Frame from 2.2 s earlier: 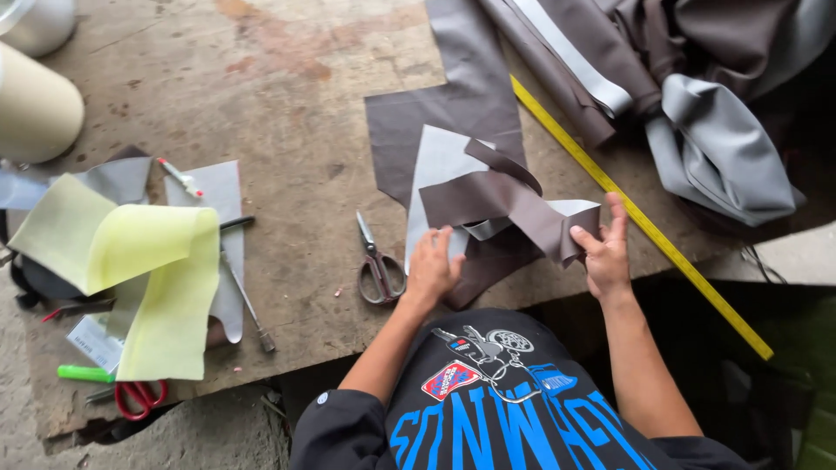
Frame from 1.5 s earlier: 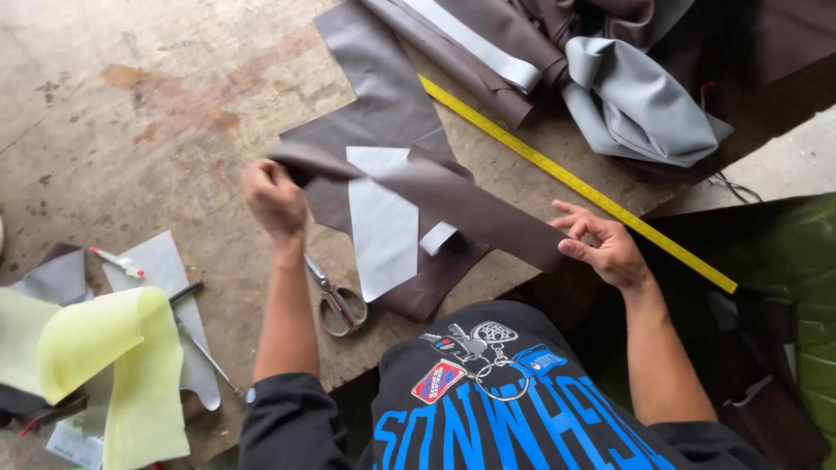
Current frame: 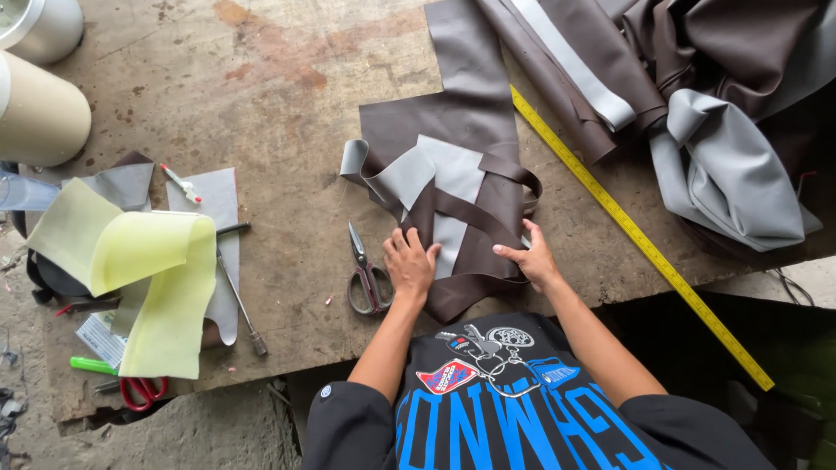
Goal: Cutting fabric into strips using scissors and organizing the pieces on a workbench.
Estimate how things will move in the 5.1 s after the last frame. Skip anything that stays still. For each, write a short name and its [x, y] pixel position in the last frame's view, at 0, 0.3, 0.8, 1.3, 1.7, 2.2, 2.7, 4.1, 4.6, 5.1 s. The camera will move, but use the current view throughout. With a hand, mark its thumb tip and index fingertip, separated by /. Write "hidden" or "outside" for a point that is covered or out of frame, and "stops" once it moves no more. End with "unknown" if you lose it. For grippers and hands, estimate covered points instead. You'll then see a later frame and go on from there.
dark-handled scissors: [364, 274] [364, 274] [364, 274] [364, 274] [364, 274] [364, 274] [364, 274] [364, 274] [371, 307] [378, 340]
brown leather sheet: [457, 115] [457, 115] [457, 115] [457, 115] [457, 115] [457, 115] [455, 180] [367, 177] [368, 191] [369, 195]
long curled brown and grey offcut strip: [464, 213] [464, 213] [329, 243] [361, 198] [384, 207] [185, 198] stops
pointed grey and brown leather scrap: [441, 228] [430, 243] [200, 177] [213, 236] stops
left hand: [439, 251]/[410, 233] [399, 246]/[397, 234] [174, 230]/[161, 215] [334, 220]/[315, 201] [473, 233]/[476, 228] [294, 220]/[279, 226] [427, 289]/[410, 286] [328, 273]/[319, 271] [364, 312]/[353, 297] [396, 358]/[386, 344]
right hand: [495, 249]/[523, 221] [500, 256]/[533, 223] [502, 266]/[539, 223] [514, 250]/[543, 214] [509, 273]/[538, 227] [517, 278]/[543, 250] [504, 264]/[508, 260] [435, 235]/[438, 228] [446, 267]/[448, 248] [451, 267]/[450, 233]

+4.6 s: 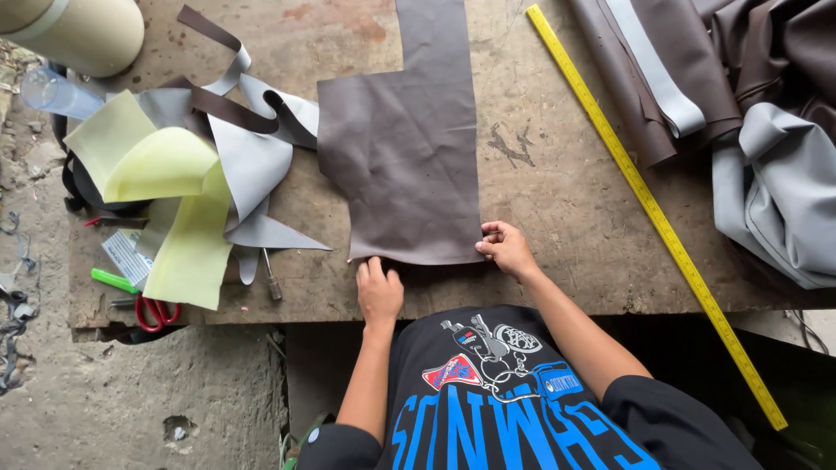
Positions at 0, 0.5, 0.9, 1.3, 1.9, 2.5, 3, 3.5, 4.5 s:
dark-handled scissors: [402, 276] [402, 306] [428, 328] [467, 308] [483, 301] [460, 295] [459, 297] [449, 296] [448, 292]
brown leather sheet: [411, 157] [412, 168] [407, 156] [410, 158] [410, 164] [407, 174] [404, 176] [399, 174] [397, 169]
left hand: [389, 276]/[381, 259] [413, 326]/[404, 312] [446, 361]/[441, 344] [487, 347]/[485, 332] [505, 333]/[497, 318] [484, 325]/[476, 311] [481, 326]/[476, 313] [473, 326]/[468, 313] [471, 325]/[469, 312]

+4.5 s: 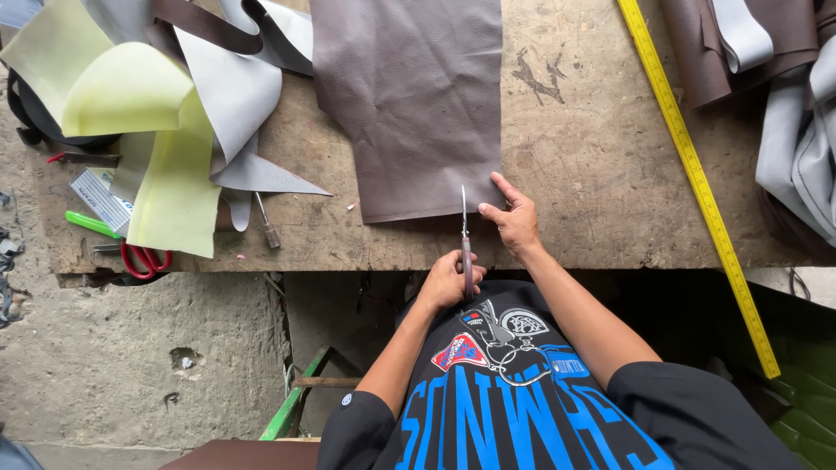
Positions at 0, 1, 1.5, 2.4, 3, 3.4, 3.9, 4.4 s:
dark-handled scissors: [466, 251] [463, 222] [462, 204] [461, 168] [458, 135] [459, 117] [459, 98] [462, 68]
brown leather sheet: [418, 104] [418, 91] [420, 91] [417, 73] [411, 58] [407, 57] [408, 53] [406, 46]
left hand: [481, 278]/[478, 263] [478, 249]/[474, 235] [478, 232]/[473, 220] [476, 198]/[472, 186] [473, 168]/[470, 160] [475, 149]/[469, 149] [473, 129]/[468, 130] [473, 98]/[470, 97]
right hand: [478, 207]/[494, 172] [482, 203]/[494, 177] [485, 203]/[493, 178] [487, 205]/[491, 178] [489, 205]/[494, 178] [491, 207]/[498, 180] [495, 207]/[501, 181] [499, 208]/[501, 185]

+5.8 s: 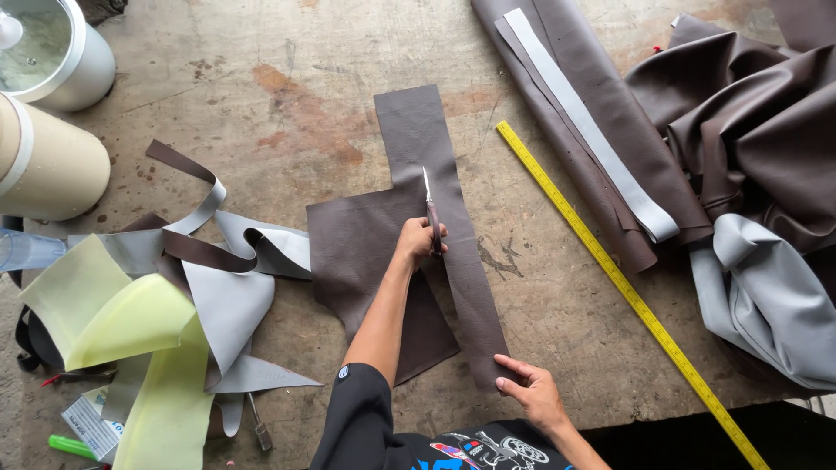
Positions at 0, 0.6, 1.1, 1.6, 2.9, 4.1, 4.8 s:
dark-handled scissors: [431, 215] [429, 191] [430, 167] [428, 145] [423, 99] [407, 308] [423, 416]
brown leather sheet: [372, 242] [366, 238] [362, 226] [352, 215] [407, 233] [380, 237] [388, 253]
straight brown leather strip: hidden hidden hidden hidden [479, 237] [497, 218] [497, 218]
left hand: [445, 230]/[441, 231] [440, 207]/[438, 208] [442, 184]/[439, 187] [439, 162]/[438, 164] [434, 118]/[433, 121] [430, 327]/[421, 322] [447, 446]/[443, 427]
right hand: [497, 383]/[496, 358] [499, 380]/[499, 356] [500, 376]/[501, 353] [504, 375]/[506, 352] [511, 363]/[516, 343] [456, 352]/[474, 335] [451, 351]/[463, 335]

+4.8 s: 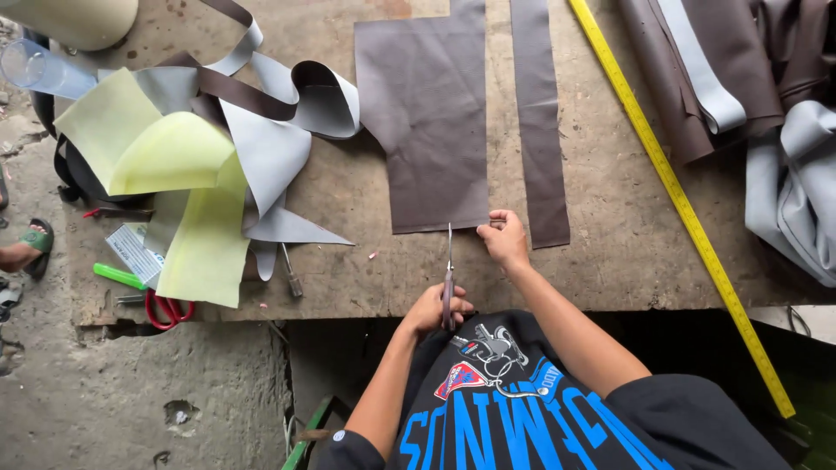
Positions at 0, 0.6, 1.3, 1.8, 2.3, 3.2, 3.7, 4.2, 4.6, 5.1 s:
dark-handled scissors: [448, 281] [458, 260] [458, 260] [456, 250] [454, 232] [450, 202] [450, 185] [450, 160] [449, 147] [451, 137]
brown leather sheet: [428, 117] [429, 119] [431, 122] [431, 117] [429, 120] [424, 114] [421, 108] [418, 100] stops
left hand: [469, 305]/[465, 294] [476, 284]/[472, 275] [477, 285]/[472, 275] [473, 273]/[470, 262] [467, 256]/[466, 247] [466, 225]/[465, 220] [466, 212]/[464, 207] [464, 189]/[463, 187] [463, 174]/[462, 174] [462, 161]/[461, 161]
right hand: [480, 227]/[493, 215] [476, 216]/[480, 214] [475, 218]/[480, 214] [471, 224]/[478, 216] stops

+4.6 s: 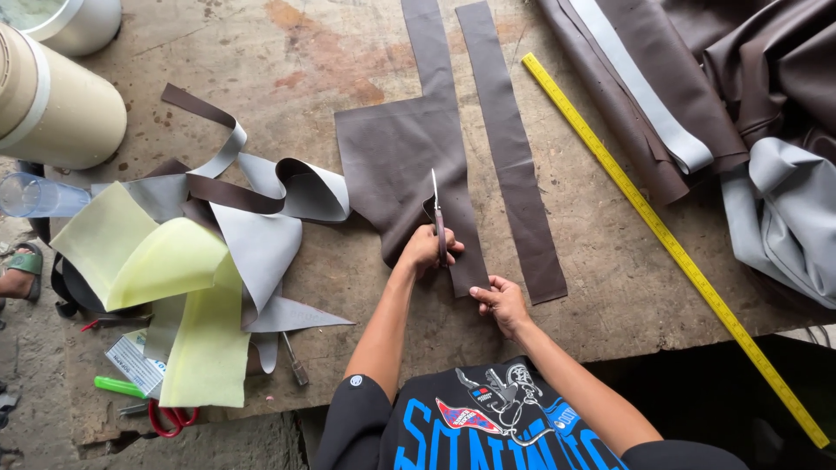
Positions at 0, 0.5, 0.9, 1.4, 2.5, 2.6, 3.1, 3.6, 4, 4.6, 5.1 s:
dark-handled scissors: [438, 218] [438, 206] [434, 189] [431, 166] [425, 133] [426, 130] [419, 111] [420, 177] [425, 292] [427, 322] [427, 322]
brown leather sheet: [398, 167] [397, 165] [394, 160] [390, 158] [384, 151] [380, 150] [375, 150] [375, 150] [375, 150] [382, 145] [480, 231]
straight brown leather strip: [511, 153] [511, 153] [511, 153] [511, 153] [511, 153] [511, 153] [511, 153] [511, 153] [506, 146] [542, 155] [546, 183]
straight brown leather strip: hidden hidden hidden hidden hidden hidden [444, 140] [459, 163] [472, 170] [520, 198] [502, 188]
left hand: [455, 243]/[454, 241] [453, 230]/[451, 229] [451, 217]/[449, 218] [448, 195]/[447, 199] [442, 163]/[442, 168] [440, 160]/[442, 166] [436, 146]/[435, 151] [443, 201]/[434, 206] [431, 311]/[411, 300] [389, 241]/[357, 236] [433, 279]/[424, 263]
right hand: [471, 290]/[475, 283] [470, 291]/[475, 283] [470, 292]/[475, 284] [469, 292]/[474, 285] [469, 291]/[477, 286] [468, 289]/[482, 288] [468, 290]/[479, 287] [506, 301]/[513, 290] [525, 275]/[557, 263] [630, 306]/[671, 295] [540, 287]/[558, 267]

